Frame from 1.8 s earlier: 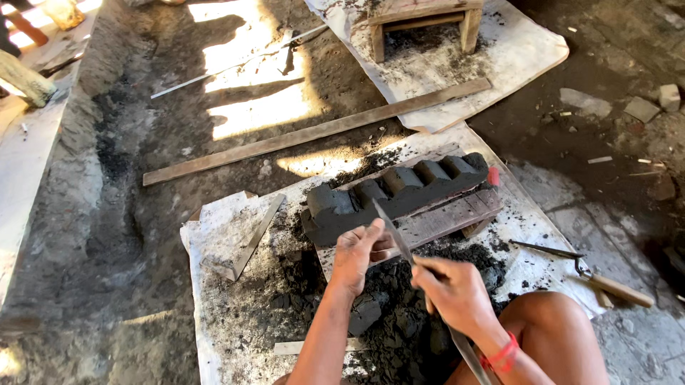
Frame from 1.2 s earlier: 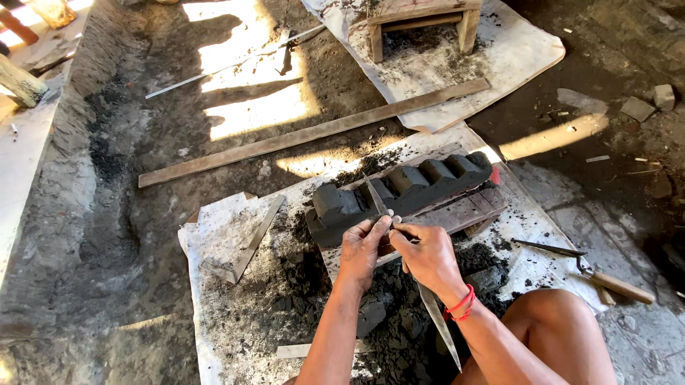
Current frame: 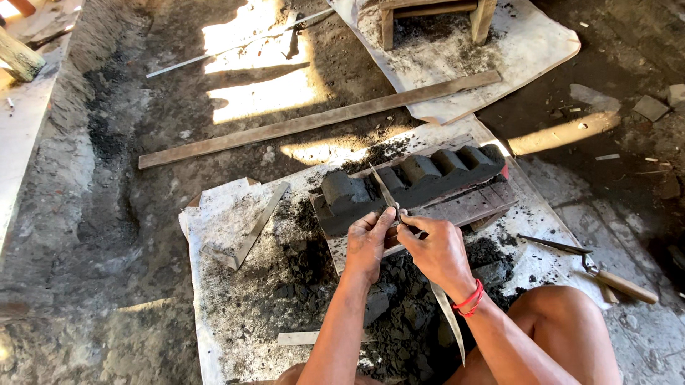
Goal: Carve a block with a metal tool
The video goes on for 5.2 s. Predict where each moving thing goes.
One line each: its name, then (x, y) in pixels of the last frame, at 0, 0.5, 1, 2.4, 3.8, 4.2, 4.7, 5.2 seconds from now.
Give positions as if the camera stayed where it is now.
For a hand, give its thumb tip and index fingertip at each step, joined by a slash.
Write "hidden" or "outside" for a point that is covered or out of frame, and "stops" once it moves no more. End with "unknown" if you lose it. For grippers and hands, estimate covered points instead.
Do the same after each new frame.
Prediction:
long double-ended metal carving knife: (418, 257) (417, 258) (419, 253) (410, 277) (472, 340) (443, 341) (393, 288) (387, 281)
left hand: (397, 209)/(399, 220) (393, 208)/(399, 219) (376, 208)/(368, 181) (392, 233)/(400, 233) (397, 240)/(406, 253) (385, 240)/(394, 253) (386, 235)/(390, 229) (386, 228)/(391, 225)
right hand: (400, 222)/(404, 216) (395, 222)/(396, 215) (389, 222)/(390, 217) (392, 248)/(395, 262) (446, 330)/(436, 315) (420, 322)/(412, 305) (391, 246)/(374, 236) (387, 240)/(368, 231)

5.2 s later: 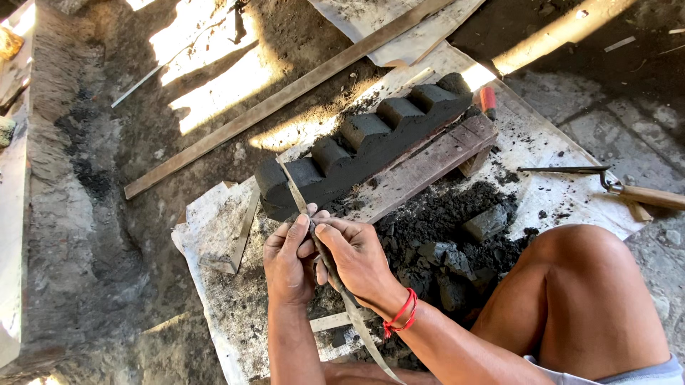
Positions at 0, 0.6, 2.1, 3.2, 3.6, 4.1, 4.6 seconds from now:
long double-ended metal carving knife: (332, 272) (329, 277) (344, 280) (338, 261) (345, 263) (394, 303) (354, 259)
left hand: (308, 217)/(317, 210) (305, 218)/(316, 214) (316, 216)/(319, 228) (310, 209)/(318, 205) (317, 208)/(326, 205) (310, 207)/(333, 214) (323, 207)/(332, 229)
right hand: (320, 228)/(303, 221) (318, 229)/(305, 226) (322, 236)/(326, 224) (312, 223)/(312, 215) (316, 225)/(318, 218) (366, 287)/(364, 268) (326, 227)/(329, 218)

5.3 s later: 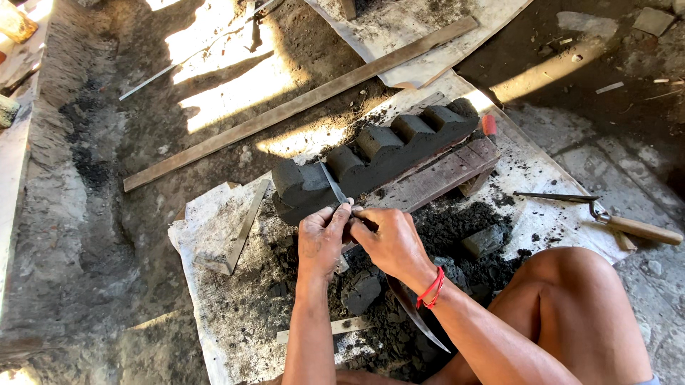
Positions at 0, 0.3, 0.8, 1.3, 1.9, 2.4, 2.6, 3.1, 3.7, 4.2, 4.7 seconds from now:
long double-ended metal carving knife: (376, 257) (378, 255) (402, 289) (389, 250) (373, 249) (374, 250) (377, 249) (384, 252) (387, 270) (379, 258) (459, 293)
left hand: (347, 204)/(356, 216) (353, 202)/(360, 214) (357, 209)/(367, 221) (358, 198)/(365, 212) (345, 197)/(355, 215) (346, 198)/(354, 217) (347, 199)/(354, 216) (345, 202)/(354, 222) (356, 218)/(372, 215) (355, 207)/(366, 204) (359, 208)/(375, 213)
right hand: (353, 220)/(356, 214) (357, 213)/(358, 210) (377, 261)/(372, 255) (367, 217)/(363, 211) (335, 217)/(349, 204) (331, 217)/(344, 206) (335, 218)/(348, 208) (345, 218)/(353, 211) (364, 234)/(357, 241) (362, 222)/(362, 246) (441, 291)/(434, 281)

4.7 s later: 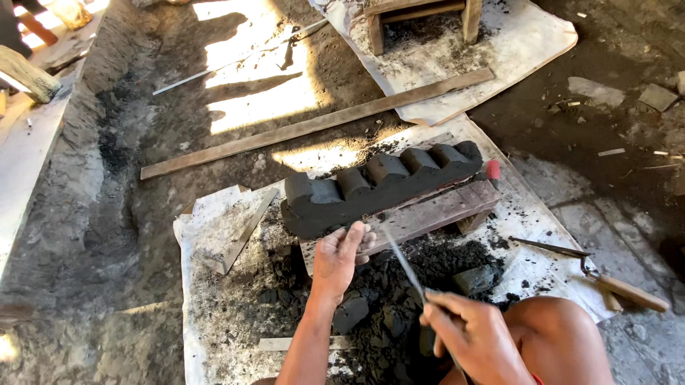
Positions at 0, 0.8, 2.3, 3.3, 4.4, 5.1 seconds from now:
long double-ended metal carving knife: (439, 319) (445, 242) (448, 249) (426, 244) (442, 257) (440, 249)
left hand: (357, 225)/(371, 233) (390, 185)/(388, 157) (384, 203)/(375, 173) (382, 217)/(383, 181) (387, 208)/(380, 189) (415, 201)/(425, 207)
right hand: (422, 315)/(417, 305) (433, 208)/(422, 200) (429, 220)/(422, 217) (399, 216)/(398, 208) (422, 240)/(413, 220) (423, 222)/(417, 214)

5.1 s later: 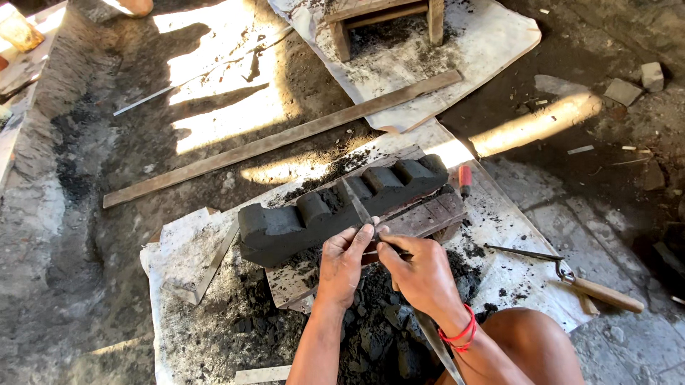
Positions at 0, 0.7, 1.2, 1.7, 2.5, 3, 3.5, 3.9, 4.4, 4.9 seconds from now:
long double-ended metal carving knife: (401, 276) (410, 266) (402, 262) (408, 274) (391, 262) (424, 306) (392, 274) (389, 275) (388, 279) (398, 320)
left hand: (371, 227)/(385, 231) (362, 213)/(361, 206) (357, 226)/(350, 188) (374, 226)/(379, 237) (349, 231)/(340, 198) (342, 228)/(364, 238) (366, 225)/(373, 236) (359, 226)/(368, 238) (357, 231)/(363, 246) (356, 253)/(370, 259)
right hand: (381, 249)/(378, 238) (394, 229)/(386, 221) (380, 219)/(377, 213) (390, 241)/(387, 236) (366, 228)/(370, 220) (399, 299)/(397, 289) (373, 238)/(373, 231) (353, 232)/(365, 225) (352, 243)/(357, 232) (380, 301)/(379, 284)

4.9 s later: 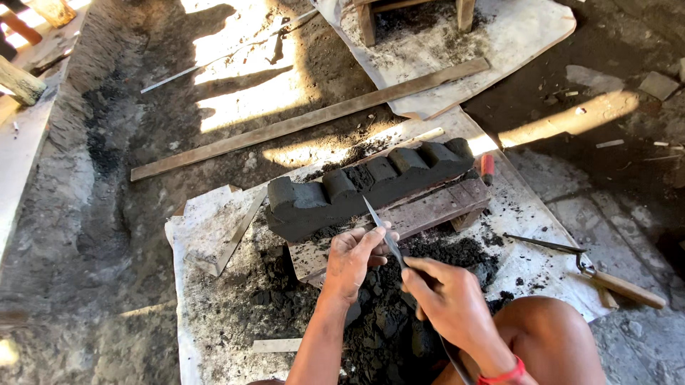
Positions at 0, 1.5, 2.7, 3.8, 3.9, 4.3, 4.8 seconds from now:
long double-ended metal carving knife: (421, 297) (396, 274) (412, 287) (386, 268) stops
left hand: (383, 231)/(395, 238) (376, 212)/(376, 215) (375, 208)/(361, 165) (374, 220)/(370, 222) (372, 215)/(361, 216) (362, 218)/(357, 217) (362, 212)/(360, 224)
right hand: (404, 278)/(402, 263) (370, 242)/(374, 231) (389, 251)/(392, 255) (378, 239)/(363, 250) (377, 237)/(365, 230) (382, 235)/(375, 225) (376, 234)/(369, 224)

